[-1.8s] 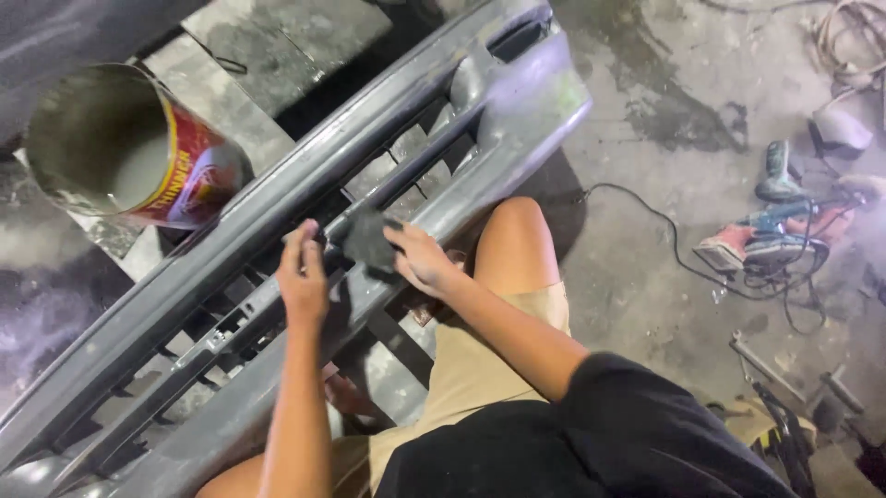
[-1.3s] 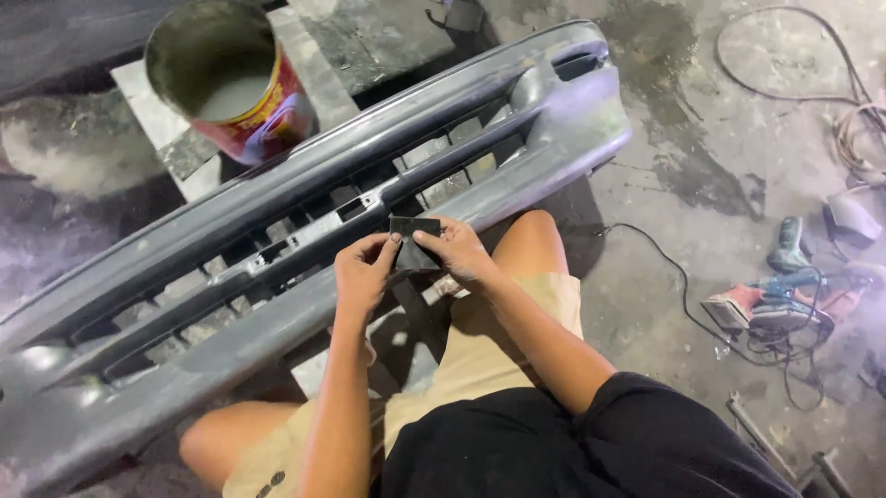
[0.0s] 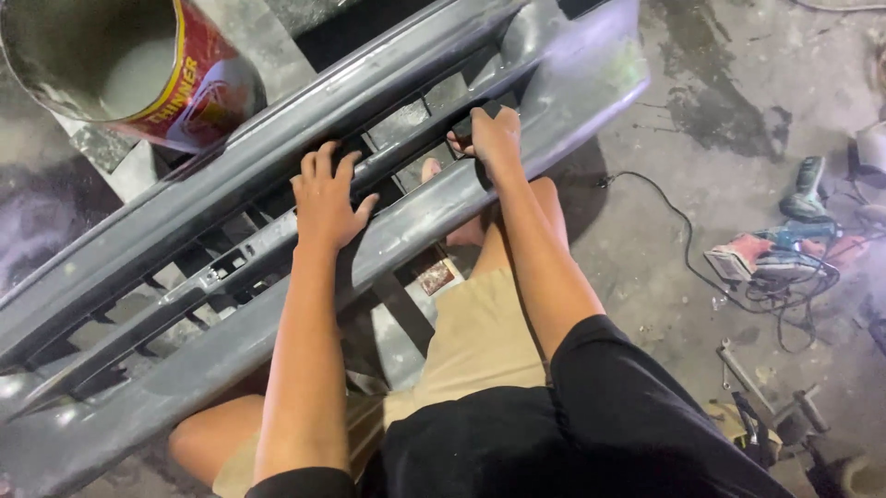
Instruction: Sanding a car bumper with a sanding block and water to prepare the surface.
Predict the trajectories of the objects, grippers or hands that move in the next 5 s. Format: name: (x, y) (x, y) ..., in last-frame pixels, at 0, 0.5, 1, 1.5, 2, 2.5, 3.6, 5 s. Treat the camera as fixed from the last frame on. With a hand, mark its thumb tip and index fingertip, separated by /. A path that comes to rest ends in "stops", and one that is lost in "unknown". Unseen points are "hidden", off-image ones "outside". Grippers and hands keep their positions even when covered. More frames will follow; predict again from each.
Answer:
black and yellow sanding block with sandpaper: (468, 130) (473, 126) (419, 161) (405, 177) (420, 168) (416, 150) (421, 146) (464, 117)
left hand: (374, 198)/(355, 154) (369, 207)/(361, 155) (359, 202)/(352, 166) (352, 211)/(343, 171) (356, 214)/(349, 173) stops
right hand: (476, 115)/(480, 118) (477, 117)/(489, 116) (423, 148)/(432, 145) (404, 156)/(412, 153) (414, 158)/(422, 145) (404, 147)/(429, 129) (388, 153)/(438, 131) (427, 114)/(484, 106)

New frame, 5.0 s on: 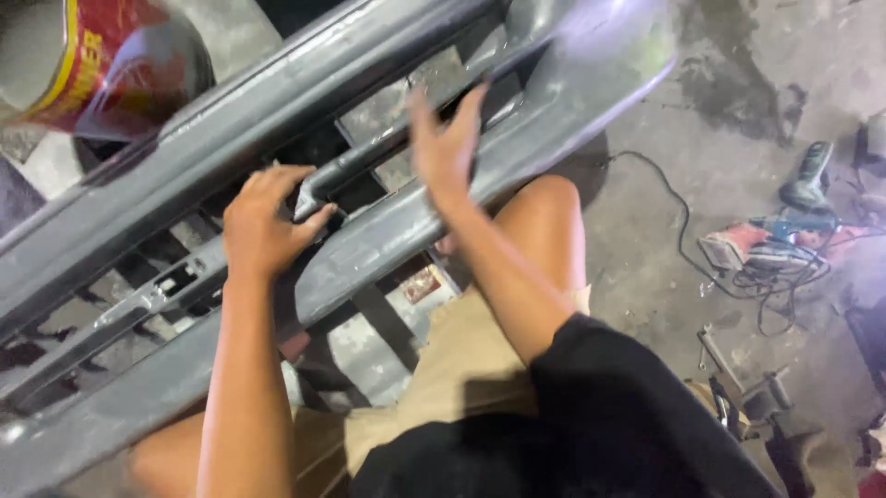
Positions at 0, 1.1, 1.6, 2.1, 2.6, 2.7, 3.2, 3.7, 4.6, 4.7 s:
black and yellow sanding block with sandpaper: (460, 102) (406, 128) (405, 127) (512, 58) (362, 171) (342, 185) (391, 148) (374, 159) (367, 146) (334, 171)
left hand: (324, 211)/(311, 174) (329, 203)/(314, 169) (329, 205)/(313, 171) (322, 208)/(305, 168) (334, 212)/(312, 170) (336, 218)/(310, 168) (337, 230)/(303, 167) (366, 176)/(355, 151) (378, 145)/(379, 122) (330, 170)/(334, 150)
right hand: (413, 97)/(485, 86) (353, 133)/(434, 104) (354, 143)/(436, 105) (490, 58)/(524, 45) (360, 188)/(379, 143) (352, 203)/(346, 180) (414, 156)/(393, 139) (407, 155)/(406, 108) (462, 72)/(464, 59) (476, 69)/(480, 55)

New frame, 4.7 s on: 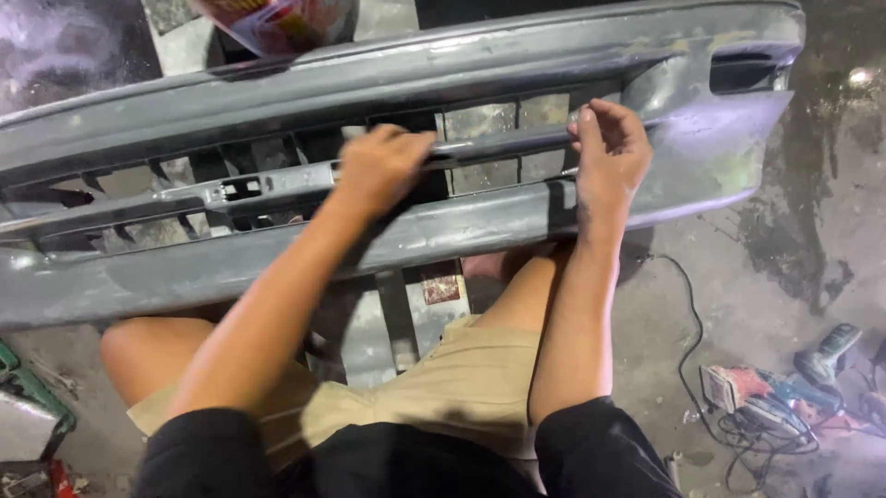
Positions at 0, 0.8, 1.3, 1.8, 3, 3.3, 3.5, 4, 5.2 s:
black and yellow sanding block with sandpaper: (422, 156) (437, 143) (527, 134) (416, 153) (486, 143) (399, 158) (402, 159) (407, 155) (398, 158)
left hand: (419, 155)/(430, 139) (433, 154)/(442, 122) (502, 145)/(521, 103) (407, 164)/(411, 142) (474, 156)/(465, 140) (383, 172)/(386, 144) (389, 177)/(387, 129) (381, 171)/(392, 123) (381, 180)/(387, 126)
right hand: (584, 115)/(592, 105) (643, 115)/(645, 108) (626, 117)/(620, 113) (621, 121)/(616, 113) (617, 113)/(609, 109) (615, 115)/(607, 111) (605, 117)/(600, 114) (608, 116)/(603, 110) (619, 119)/(612, 113)

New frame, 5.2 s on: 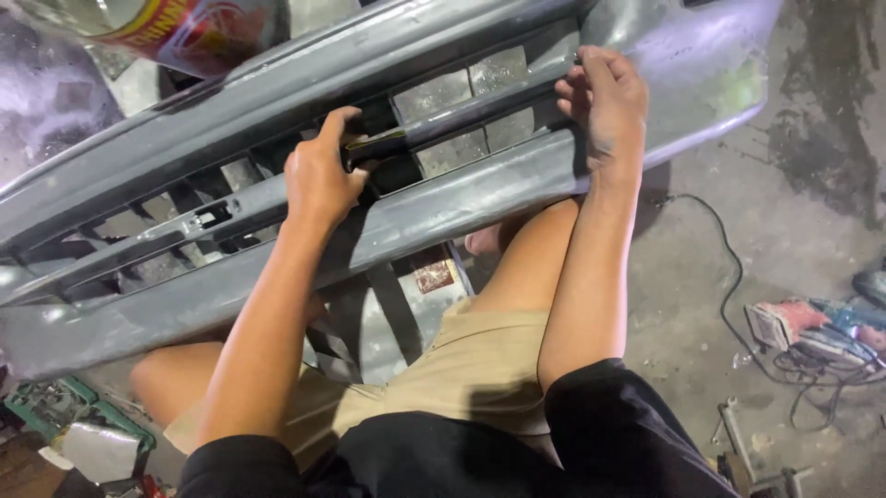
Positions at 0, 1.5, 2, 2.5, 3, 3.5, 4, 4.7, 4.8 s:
black and yellow sanding block with sandpaper: (371, 144) (299, 190) (282, 207) (386, 218) (415, 153) (420, 161) (411, 169) (424, 154) (422, 157)
left hand: (360, 170)/(353, 114) (299, 213)/(303, 183) (288, 231)/(287, 195) (391, 257)/(378, 193) (377, 189)/(353, 130) (372, 193)/(347, 145) stops
right hand: (590, 55)/(583, 50) (414, 144)/(389, 123) (382, 170)/(370, 155) (384, 201)/(377, 165) (414, 164)/(420, 148) (419, 174)/(421, 154) (407, 176)/(417, 168) (423, 162)/(428, 150) (418, 164)/(423, 153)

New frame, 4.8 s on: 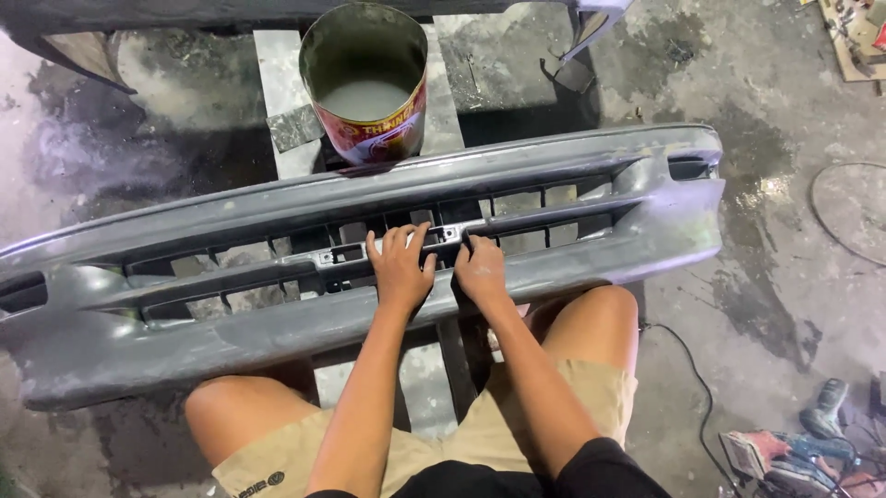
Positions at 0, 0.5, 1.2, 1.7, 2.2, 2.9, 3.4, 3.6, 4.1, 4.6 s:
left hand: (432, 257)/(427, 224) (432, 259)/(427, 227) (440, 264)/(427, 232) (444, 265)/(432, 236) (447, 261)/(435, 232) (432, 264)/(419, 236) (416, 241)/(412, 237) (421, 233)/(418, 235) (424, 247)/(430, 236) (411, 254)/(418, 238)
right hand: (464, 247)/(466, 242) (464, 251)/(466, 241) (467, 255)/(472, 243) (469, 257)/(476, 249) (473, 256)/(475, 245) (475, 249)/(475, 253) (480, 242)/(476, 241) (476, 248)/(479, 248) (470, 259)/(465, 251) (447, 263)/(449, 253)

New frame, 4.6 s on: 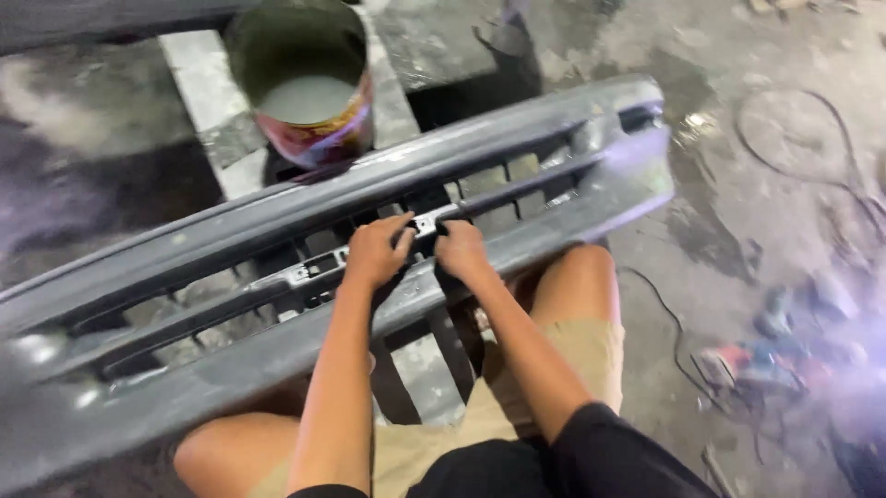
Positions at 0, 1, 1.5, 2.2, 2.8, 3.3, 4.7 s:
black and yellow sanding block with sandpaper: (446, 225) (445, 219) (448, 215) (457, 219) (455, 229) (450, 219) (537, 212)
left hand: (408, 235)/(412, 217) (407, 232)/(409, 216) (411, 232)/(413, 215) (424, 245)/(422, 215) (424, 250)/(419, 219) (419, 248)/(415, 217) (420, 215)/(427, 215)
right hand: (444, 239)/(442, 228) (435, 221)/(447, 223) (439, 216)/(446, 225) (453, 215)/(451, 232) (450, 225)/(452, 245) (445, 221)/(447, 236) (555, 197)/(546, 196)

